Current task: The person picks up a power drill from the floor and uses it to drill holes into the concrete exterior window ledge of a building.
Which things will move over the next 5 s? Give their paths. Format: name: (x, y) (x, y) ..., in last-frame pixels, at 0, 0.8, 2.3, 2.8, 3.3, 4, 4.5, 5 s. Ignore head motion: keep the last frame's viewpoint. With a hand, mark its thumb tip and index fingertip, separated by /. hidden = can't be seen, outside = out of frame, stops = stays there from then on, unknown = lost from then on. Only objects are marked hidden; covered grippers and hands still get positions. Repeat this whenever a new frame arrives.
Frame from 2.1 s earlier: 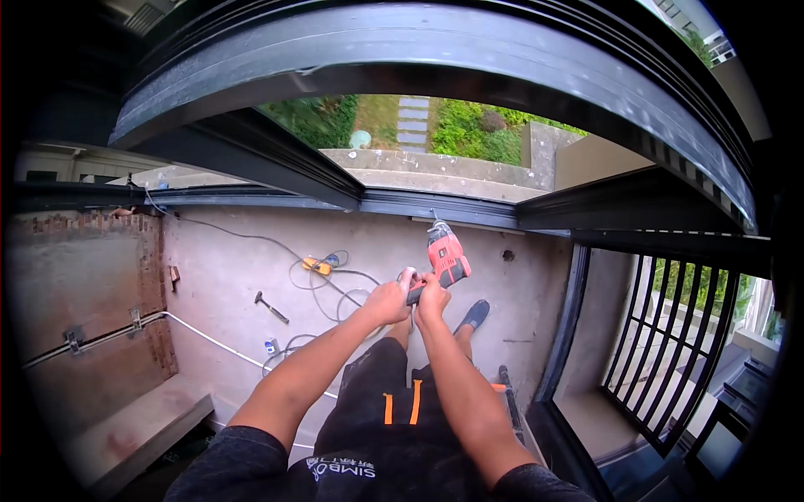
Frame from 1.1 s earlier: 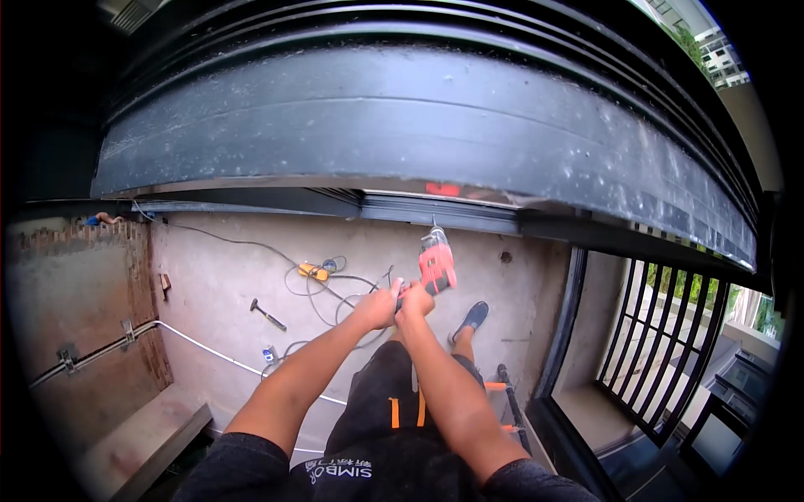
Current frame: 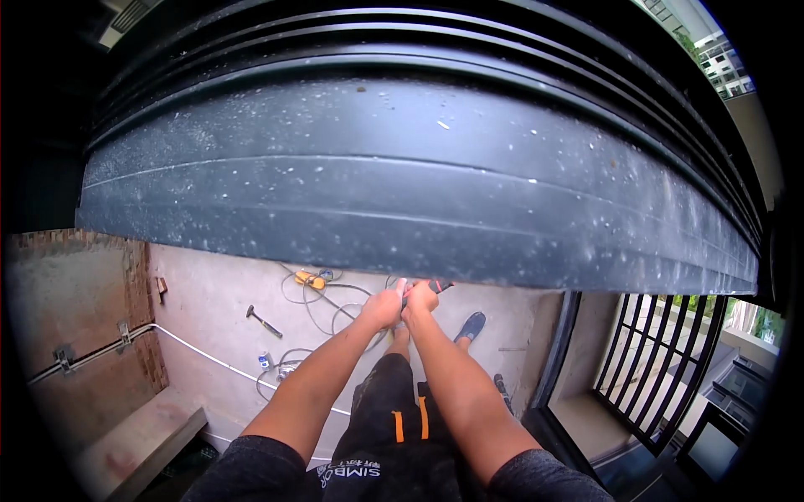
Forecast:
red corded power drill: (435, 285) (447, 260) stops
left hand: (402, 308)/(405, 281) (432, 307)/(426, 277) (455, 311)/(441, 292) (457, 310)/(443, 290) (456, 307)/(447, 291) (466, 311)/(451, 297) (465, 314)/(462, 313) (466, 316)/(463, 314)
right hand: (423, 280)/(421, 281) (441, 273)/(441, 274) (455, 281)/(454, 286) stops

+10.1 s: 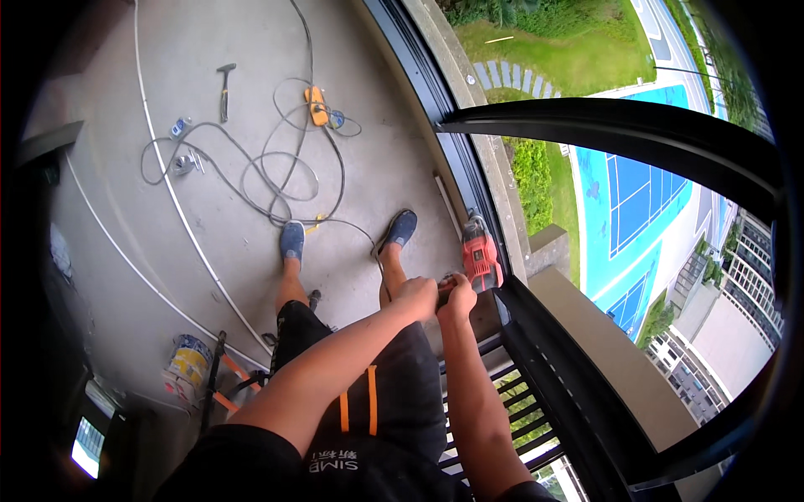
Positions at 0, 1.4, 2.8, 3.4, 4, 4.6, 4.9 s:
red corded power drill: (477, 257) (479, 258) (468, 314) (324, 268) (418, 97) (417, 75) (405, 63)
left hand: (431, 305)/(428, 298) (428, 298)/(424, 291) (403, 354)/(399, 344) (305, 207)/(351, 232) (418, 80)/(432, 104) (411, 50)/(421, 69) (410, 55)/(394, 56)
right hand: (456, 273)/(453, 275) (460, 270)/(458, 273) (440, 325)/(437, 325) (350, 347)/(360, 326) (418, 168)/(434, 152) (412, 117)/(423, 120) (410, 97)/(412, 104)

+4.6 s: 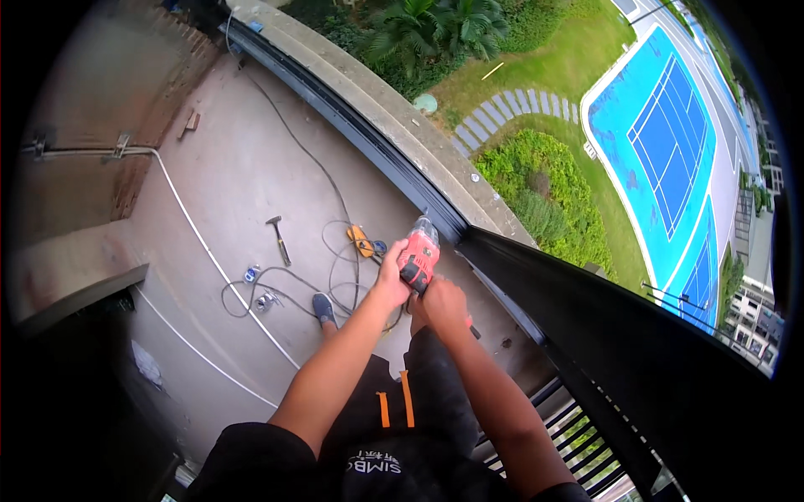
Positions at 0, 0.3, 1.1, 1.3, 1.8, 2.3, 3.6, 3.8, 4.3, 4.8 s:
red corded power drill: (420, 257) (409, 249) (415, 242) (415, 239) (414, 235) stops
left hand: (409, 243)/(422, 245) (410, 242)/(400, 236) (410, 232)/(408, 231) (408, 227)/(408, 229) (407, 227)/(407, 227) (404, 223)/(405, 221) (408, 226)/(403, 223) stops
right hand: (425, 292)/(433, 290) (419, 280)/(423, 281) (422, 265)/(428, 267) (423, 261)/(426, 265) (421, 258)/(426, 262) (420, 254)/(422, 260) (422, 259)/(425, 263) stops

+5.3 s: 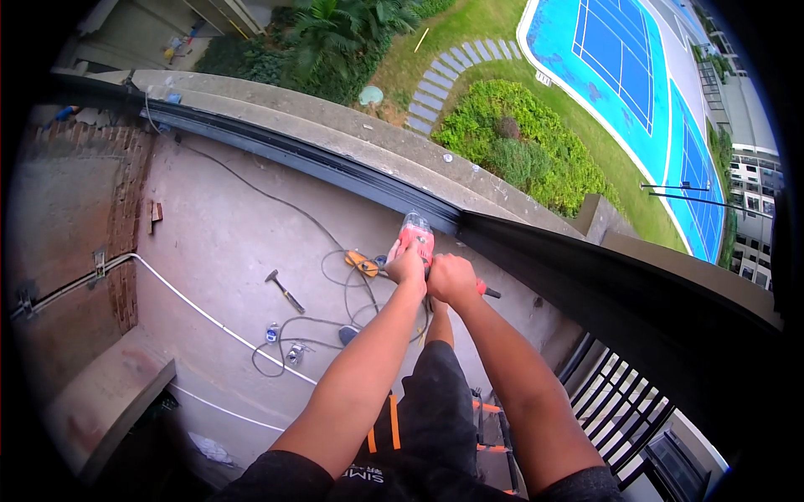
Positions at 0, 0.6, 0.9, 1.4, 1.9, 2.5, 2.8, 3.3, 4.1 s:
left hand: (414, 241)/(402, 239) (411, 239)/(403, 238) (412, 237)/(403, 236) (404, 245)/(397, 243) (403, 237)/(404, 237) (405, 237)/(408, 236) (399, 243)/(398, 241) (403, 254)/(396, 254) (407, 237)/(401, 238)
right hand: (435, 275)/(439, 275) (434, 273)/(438, 273) (436, 273)/(439, 273) (421, 283)/(428, 281) (429, 274)/(431, 272) (430, 274)/(433, 272) (423, 282)/(426, 279) (426, 296)/(430, 293) (429, 272)/(434, 273)

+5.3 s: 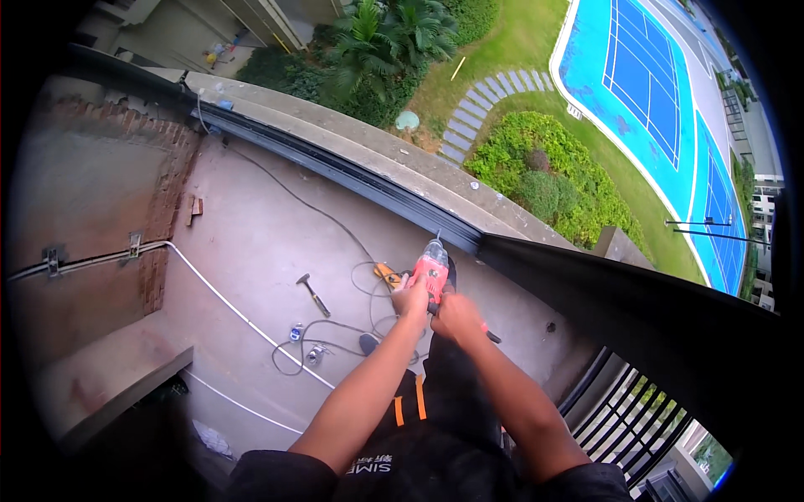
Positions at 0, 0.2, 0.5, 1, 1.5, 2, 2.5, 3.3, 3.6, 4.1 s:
red corded power drill: (432, 276) (413, 288) (365, 275) (297, 211) (284, 189) (293, 179) stops
left hand: (422, 274)/(409, 275) (402, 288)/(393, 286) (356, 278)/(352, 280) (292, 213)/(293, 220) (280, 186)/(282, 195) (291, 177)/(295, 185) (290, 176)/(296, 184) (292, 174)/(297, 184) (292, 169)/(297, 179) (284, 166)/(288, 175)
right hand: (442, 316)/(446, 311) (427, 329)/(430, 323) (385, 316)/(390, 311) (312, 242)/(319, 238) (284, 215)/(295, 215) (293, 196)/(303, 198) (289, 188)/(298, 190) (291, 184)/(305, 183) (294, 180)/(311, 175) (303, 179)/(318, 170)

